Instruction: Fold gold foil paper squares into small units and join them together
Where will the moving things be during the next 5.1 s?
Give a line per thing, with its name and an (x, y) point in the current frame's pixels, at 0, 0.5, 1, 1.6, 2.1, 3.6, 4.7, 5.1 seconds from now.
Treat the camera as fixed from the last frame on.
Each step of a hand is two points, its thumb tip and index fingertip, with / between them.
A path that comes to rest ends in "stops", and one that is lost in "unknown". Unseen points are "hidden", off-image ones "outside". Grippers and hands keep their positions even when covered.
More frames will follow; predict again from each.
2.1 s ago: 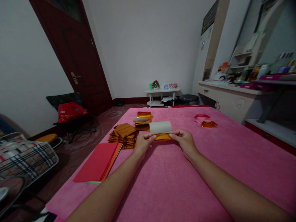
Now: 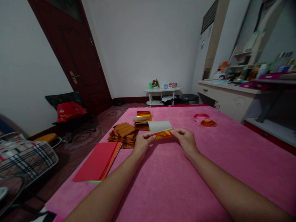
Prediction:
gold foil paper square with white backing: (160, 129) (163, 129) (163, 128) (162, 127) (162, 128) (162, 129) (162, 138) (162, 137)
left hand: (158, 136)/(157, 133) (157, 133)/(157, 136) (156, 134)/(155, 135) (155, 133)/(155, 135) (156, 133)/(155, 135) (155, 133)/(151, 136) (156, 143)/(161, 143) (160, 143)/(161, 142)
right hand: (171, 131)/(172, 132) (172, 130)/(173, 132) (173, 129)/(174, 132) (173, 130)/(174, 132) (173, 130)/(175, 132) (173, 130)/(174, 132) (173, 140)/(168, 141) (164, 141)/(168, 141)

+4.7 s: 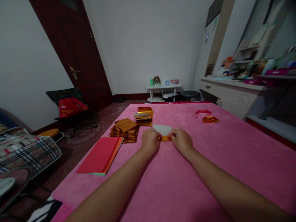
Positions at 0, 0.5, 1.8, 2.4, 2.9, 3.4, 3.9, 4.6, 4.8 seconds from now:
gold foil paper square with white backing: (164, 133) (163, 133) (163, 134) (164, 134) (163, 134) (161, 126) (163, 128) (166, 127) (165, 130)
left hand: (158, 138)/(162, 139) (162, 138)/(162, 138) (155, 142)/(162, 138) (155, 142)/(161, 138) (156, 141)/(160, 131) (159, 128)/(159, 127) (162, 130)/(161, 133) (161, 130)/(158, 137) (159, 131)/(156, 138)
right hand: (174, 136)/(170, 137) (165, 137)/(170, 136) (171, 139)/(173, 135) (177, 140)/(175, 134) unknown

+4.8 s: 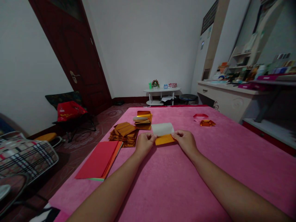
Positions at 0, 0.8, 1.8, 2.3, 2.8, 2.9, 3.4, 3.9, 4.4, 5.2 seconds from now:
gold foil paper square with white backing: (164, 134) (165, 138) (168, 137) (161, 139) (165, 139) (166, 138) (163, 138) (165, 138) (167, 135) (161, 131)
left hand: (157, 135)/(155, 142) (162, 143)/(163, 144) (168, 136)/(168, 134) unknown
right hand: (172, 134)/(172, 137) (172, 139)/(174, 136) (166, 154)/(168, 138) (166, 155)/(166, 135) (167, 155)/(168, 136) (167, 155)/(168, 137) (163, 153)/(167, 136) (172, 147)/(175, 135) (169, 135)/(175, 123) (166, 137)/(166, 127)

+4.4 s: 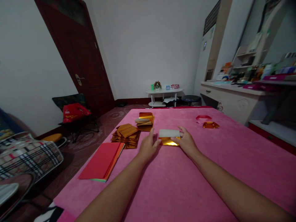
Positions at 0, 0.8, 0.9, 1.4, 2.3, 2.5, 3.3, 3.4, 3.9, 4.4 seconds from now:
gold foil paper square with white backing: (169, 137) (162, 133) (161, 132) (162, 133) (166, 136) (166, 136) (167, 137) (167, 137) (167, 139) (166, 137)
left hand: (160, 140)/(155, 128) (157, 135)/(149, 122) (156, 134)/(150, 123) (153, 131)/(154, 128) (159, 134)/(158, 135) (158, 134)/(155, 133) (167, 136)/(165, 127) (167, 137)/(166, 128) (165, 136)/(165, 129) (160, 133)/(161, 132)
right hand: (171, 137)/(177, 125) (168, 138)/(168, 129) (169, 137)/(169, 128) (170, 137)/(170, 136) (178, 128)/(178, 125) (176, 131)/(177, 124) (170, 134)/(169, 126) (170, 134)/(169, 126) (170, 132)/(169, 129) (172, 132)/(171, 130)

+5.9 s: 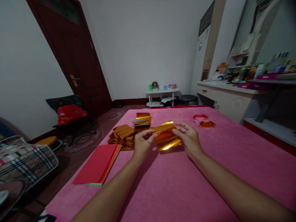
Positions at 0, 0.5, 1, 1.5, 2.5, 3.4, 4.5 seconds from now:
gold foil paper square with white backing: (166, 136) (167, 137) (165, 137) (163, 138) (163, 140) (168, 151) (169, 151)
left hand: (158, 135)/(157, 131) (158, 136)/(157, 132) (156, 135)/(157, 131) (154, 133)/(154, 130) (153, 133)/(154, 134) (157, 144)/(157, 146) (166, 147)/(161, 144)
right hand: (174, 129)/(175, 124) (173, 130)/(174, 123) (171, 131)/(172, 128) (170, 132)/(173, 130) (171, 132)/(173, 131) (172, 142)/(172, 142) (173, 143)/(172, 143)

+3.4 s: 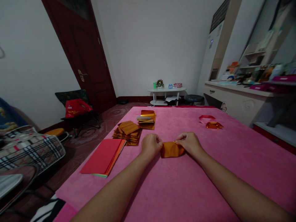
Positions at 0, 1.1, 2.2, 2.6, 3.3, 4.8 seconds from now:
gold foil paper square with white backing: (172, 149) (173, 150) (171, 141) (172, 141) (174, 141) (172, 146)
left hand: (161, 142)/(161, 143) (170, 145)/(165, 143) (166, 135)/(164, 136) (165, 134)/(164, 132) (164, 136)/(165, 137) (164, 138)/(162, 138)
right hand: (177, 141)/(176, 141) (177, 142)/(176, 142) (177, 132)/(179, 128) (179, 131)/(180, 128) (179, 131)/(180, 129) (177, 136)/(178, 133)

